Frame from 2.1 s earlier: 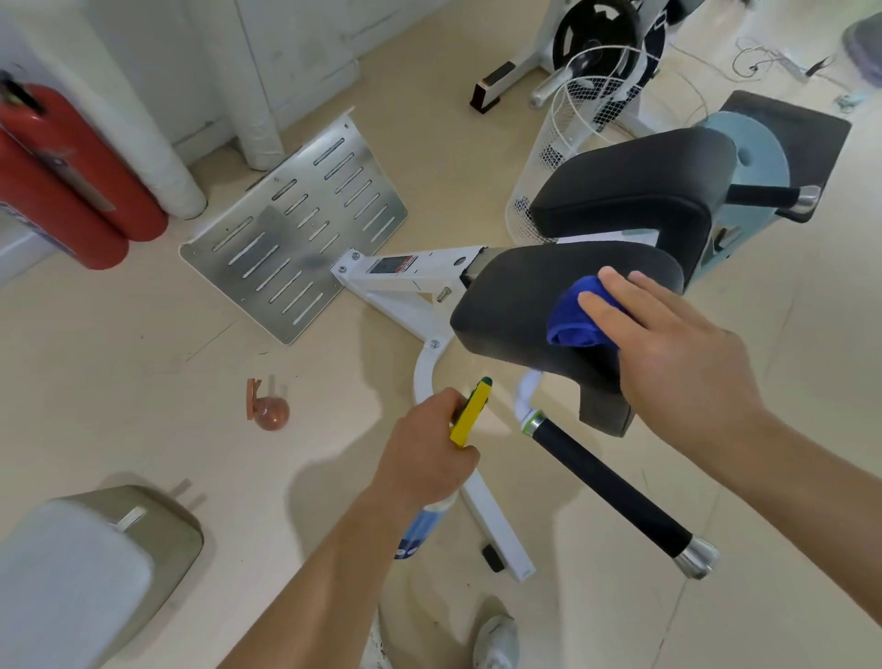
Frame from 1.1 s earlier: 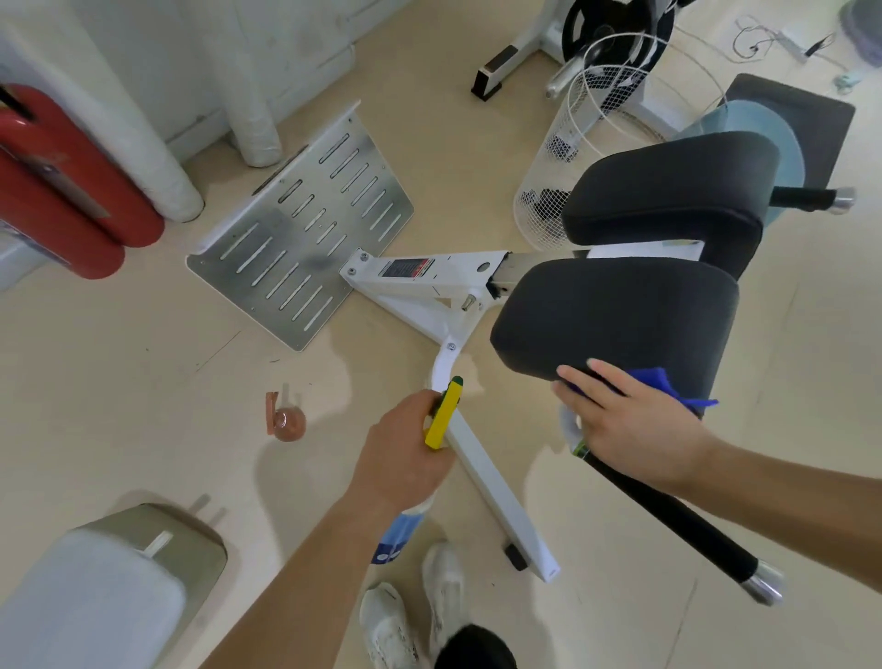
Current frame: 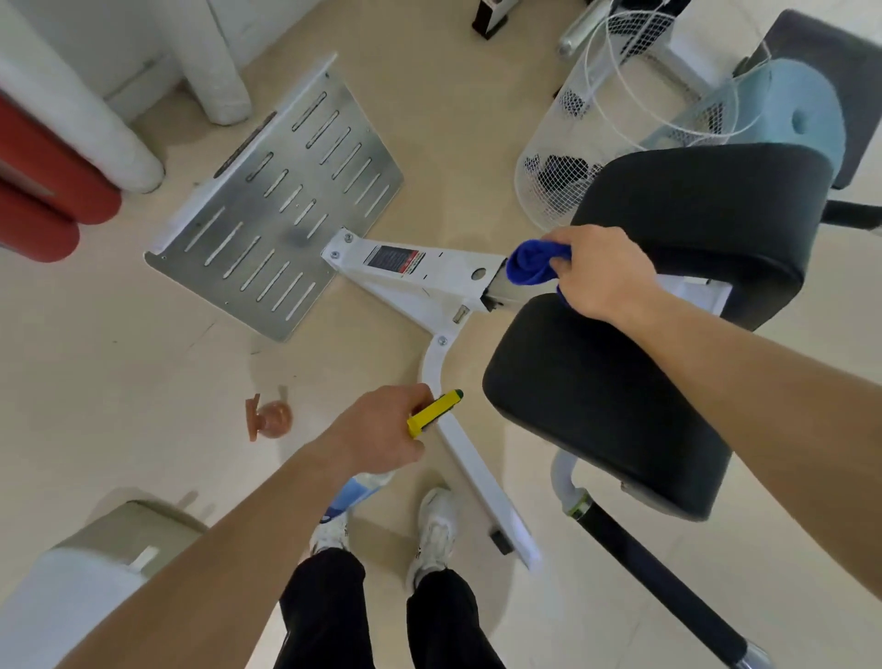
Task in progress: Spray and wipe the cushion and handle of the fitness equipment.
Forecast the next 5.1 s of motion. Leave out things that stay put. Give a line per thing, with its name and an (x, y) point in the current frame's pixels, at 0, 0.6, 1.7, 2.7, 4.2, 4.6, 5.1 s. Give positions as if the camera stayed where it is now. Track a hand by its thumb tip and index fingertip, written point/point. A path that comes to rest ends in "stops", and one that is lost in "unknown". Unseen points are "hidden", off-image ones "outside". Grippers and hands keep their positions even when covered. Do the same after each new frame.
spray bottle with yellow nozzle: (369, 481) (390, 415) (372, 411) (388, 435) (569, 305) (471, 295) (442, 296)
blue cloth: (535, 262) (534, 224) (494, 322) (506, 345) (857, 335) (751, 264) (509, 302)
left hand: (412, 445)/(421, 427) (432, 381)/(448, 368) (409, 369)/(416, 349) (427, 381)/(440, 357) (612, 331)/(630, 323) (513, 304)/(534, 296) (488, 293)/(499, 277)
right hand: (562, 256)/(540, 240) (552, 215)/(531, 209) (498, 313)/(507, 325) (461, 383)/(464, 379) outside/(877, 349) (784, 226)/(773, 274) (521, 301)/(519, 292)

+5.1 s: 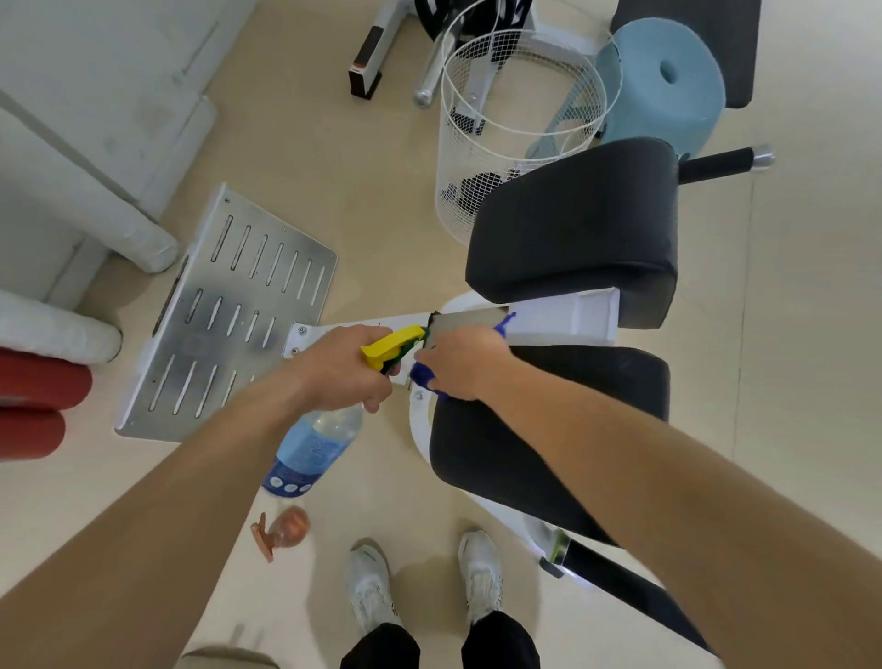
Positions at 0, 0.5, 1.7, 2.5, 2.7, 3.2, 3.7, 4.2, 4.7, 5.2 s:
spray bottle with yellow nozzle: (332, 423) (351, 440) (367, 476) (535, 584) outside outside (802, 533) (853, 439) (793, 416) (808, 413)
blue cloth: (427, 374) (494, 332) (450, 384) (690, 398) (704, 529) (744, 376) (644, 352) (765, 354) (785, 318) (684, 206)
left hand: (375, 403)/(386, 378) (396, 408)/(405, 383) (416, 426)/(429, 392) (575, 506)/(595, 449) (727, 632)/(728, 557) (855, 642)/(845, 549) (833, 451)/(787, 362) (835, 380)/(802, 348) (762, 366)/(745, 346) (770, 365)/(750, 336)
right hand: (436, 371)/(436, 359) (494, 334)/(514, 341) (460, 410)/(436, 383) (689, 428)/(677, 404) (724, 524)/(703, 493) (763, 376)/(730, 365) (665, 355)/(649, 369) (783, 340)/(782, 353) (809, 311)/(793, 316) (700, 231)/(691, 177)

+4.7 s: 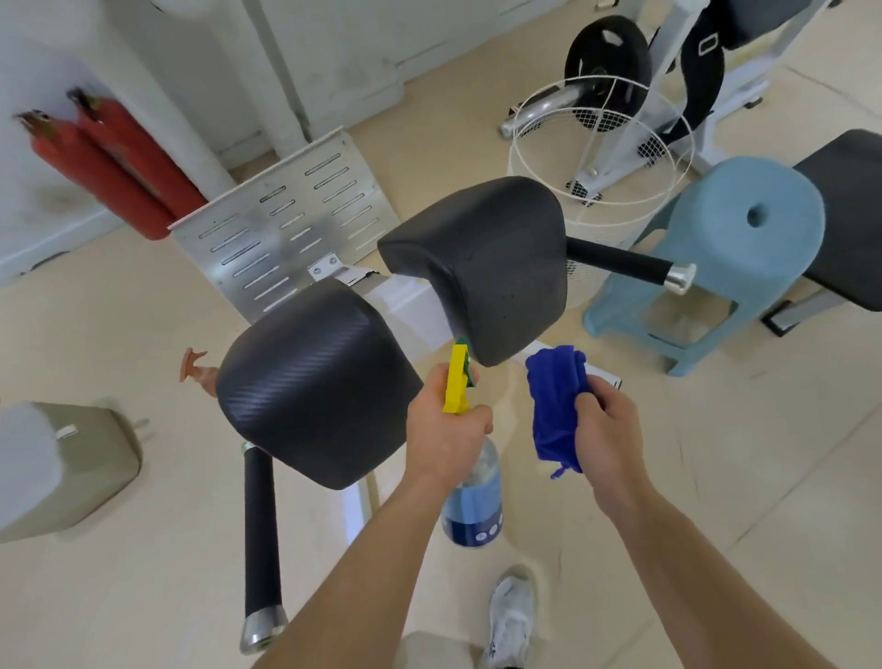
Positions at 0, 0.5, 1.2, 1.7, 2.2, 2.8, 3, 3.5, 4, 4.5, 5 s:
spray bottle with yellow nozzle: (475, 473) (468, 462) (457, 450) (453, 467) (453, 465) (456, 475) (458, 483) (452, 482) (481, 464) (495, 444) (503, 406)
blue cloth: (555, 401) (475, 218) (580, 258) (482, 305) (438, 299) (473, 369) (495, 379) (483, 390) (505, 369) (567, 286) (519, 235)
left hand: (489, 415)/(479, 382) (478, 406)/(473, 366) (465, 408)/(458, 365) (458, 420)/(451, 375) (456, 417)/(447, 372) (459, 428)/(452, 384) (461, 434)/(452, 392) (455, 435)/(451, 394) (485, 421)/(484, 375) (497, 400)/(495, 357) (501, 365)/(499, 319)
right hand: (582, 410)/(563, 405) (484, 251)/(493, 199) (564, 277)/(580, 268) (486, 334)/(493, 300) (457, 310)/(435, 293) (499, 385)/(477, 370) (504, 401)/(494, 382) (486, 393)/(476, 382) (523, 342)/(506, 329) (576, 265)/(558, 269) (517, 255)/(525, 229)

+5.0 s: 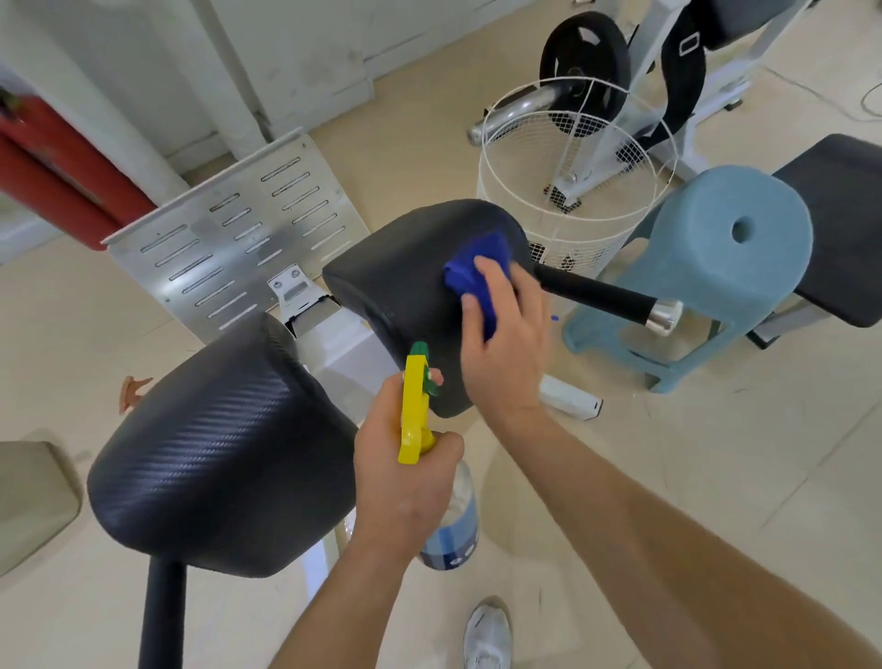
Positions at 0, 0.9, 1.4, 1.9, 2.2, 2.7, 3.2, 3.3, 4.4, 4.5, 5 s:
spray bottle with yellow nozzle: (453, 497) (462, 557) (542, 541) (551, 531) (503, 533) (496, 536) (485, 533) (484, 536) (431, 577) (432, 579) (446, 584)
blue cloth: (477, 273) (527, 429) (615, 298) (483, 251) (481, 362) (423, 303) (501, 340) (454, 274) (425, 385) (447, 397) (419, 395)
left hand: (454, 438)/(448, 386) (467, 461)/(460, 432) (535, 457)/(523, 442) (518, 466)/(507, 445) (479, 480)/(465, 448) (471, 474)/(452, 444) (455, 472)/(438, 446) (454, 475)/(438, 446) (412, 500)/(385, 469) (412, 499)/(384, 471) (423, 509)/(398, 475)
right hand: (474, 297)/(484, 266) (535, 426)/(541, 400) (630, 265)/(649, 244) (495, 266)/(492, 227) (495, 364)/(496, 362) (446, 314)/(426, 293) (520, 334)/(500, 329) (478, 286)/(463, 261) (433, 421)/(417, 411) (478, 436)/(453, 428) (432, 423)/(413, 421)

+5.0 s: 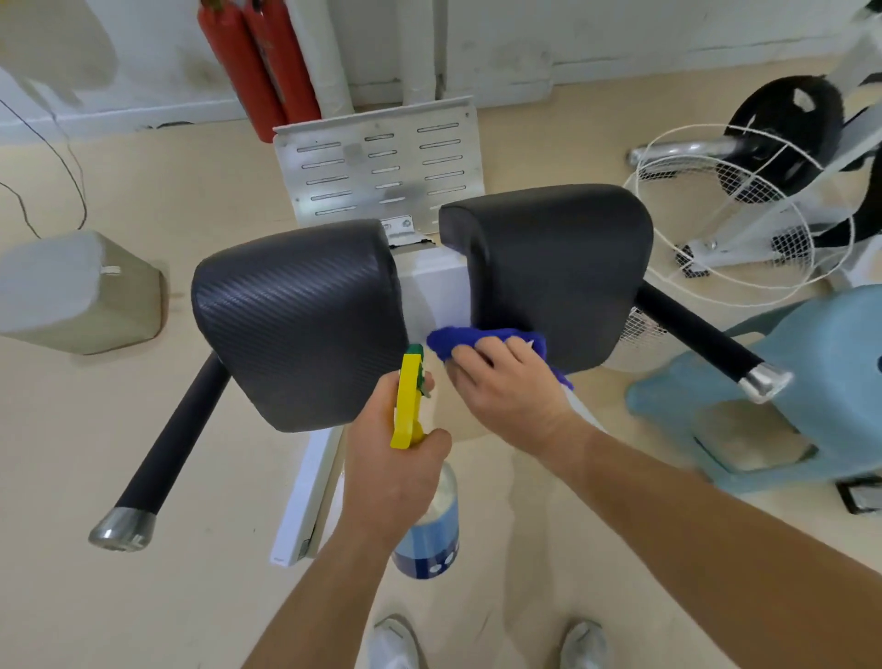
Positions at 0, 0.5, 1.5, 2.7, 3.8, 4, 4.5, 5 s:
spray bottle with yellow nozzle: (434, 502) (528, 525) (501, 538) (736, 451) (774, 495) (735, 453) (655, 457) (613, 438)
blue cloth: (482, 342) (645, 346) (572, 380) (789, 249) (744, 278) (670, 178) (608, 388) (621, 263)
left hand: (443, 431)/(438, 388) (529, 460)/(530, 416) (516, 470)/(516, 420) (702, 365)/(707, 342) (718, 410)/(719, 385) (686, 376)/(684, 343) (615, 379)/(625, 354) (588, 362)/(584, 335)
right hand: (482, 372)/(466, 363) (658, 355)/(668, 325) (599, 371)/(582, 362) (811, 208)/(797, 210) (754, 228)/(743, 246) (690, 175)/(657, 177) (603, 404)/(609, 381) (606, 281)/(623, 263)

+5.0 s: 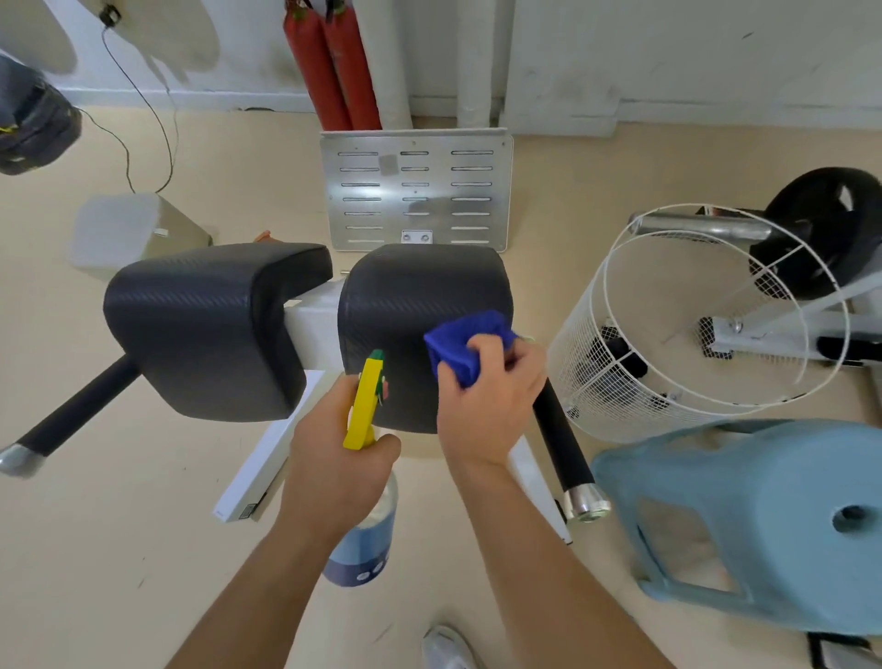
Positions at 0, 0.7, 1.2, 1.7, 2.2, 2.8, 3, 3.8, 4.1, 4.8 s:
spray bottle with yellow nozzle: (371, 510) (412, 464) (402, 323) (291, 214) (255, 134) (285, 148) (280, 148) (273, 179) (275, 187) (238, 190)
blue cloth: (464, 345) (464, 320) (446, 306) (428, 255) (396, 255) (503, 299) (494, 267) (377, 253) (423, 256) (376, 261)
left hand: (390, 433)/(383, 408) (433, 382)/(426, 343) (427, 269)/(433, 213) (334, 185)/(347, 118) (324, 121)/(350, 116) (330, 203)/(360, 212) (330, 206)/(344, 206) (327, 188)/(353, 184) (327, 190)/(355, 186) (296, 192)/(319, 184)
right hand: (445, 359)/(466, 346) (461, 330)/(471, 292) (449, 264)/(421, 248) (439, 233)/(429, 232) (408, 255)/(395, 222) (523, 274)/(542, 258) (513, 239)/(533, 223) (368, 243)/(380, 236) (408, 225)/(417, 232) (364, 250)/(370, 246)

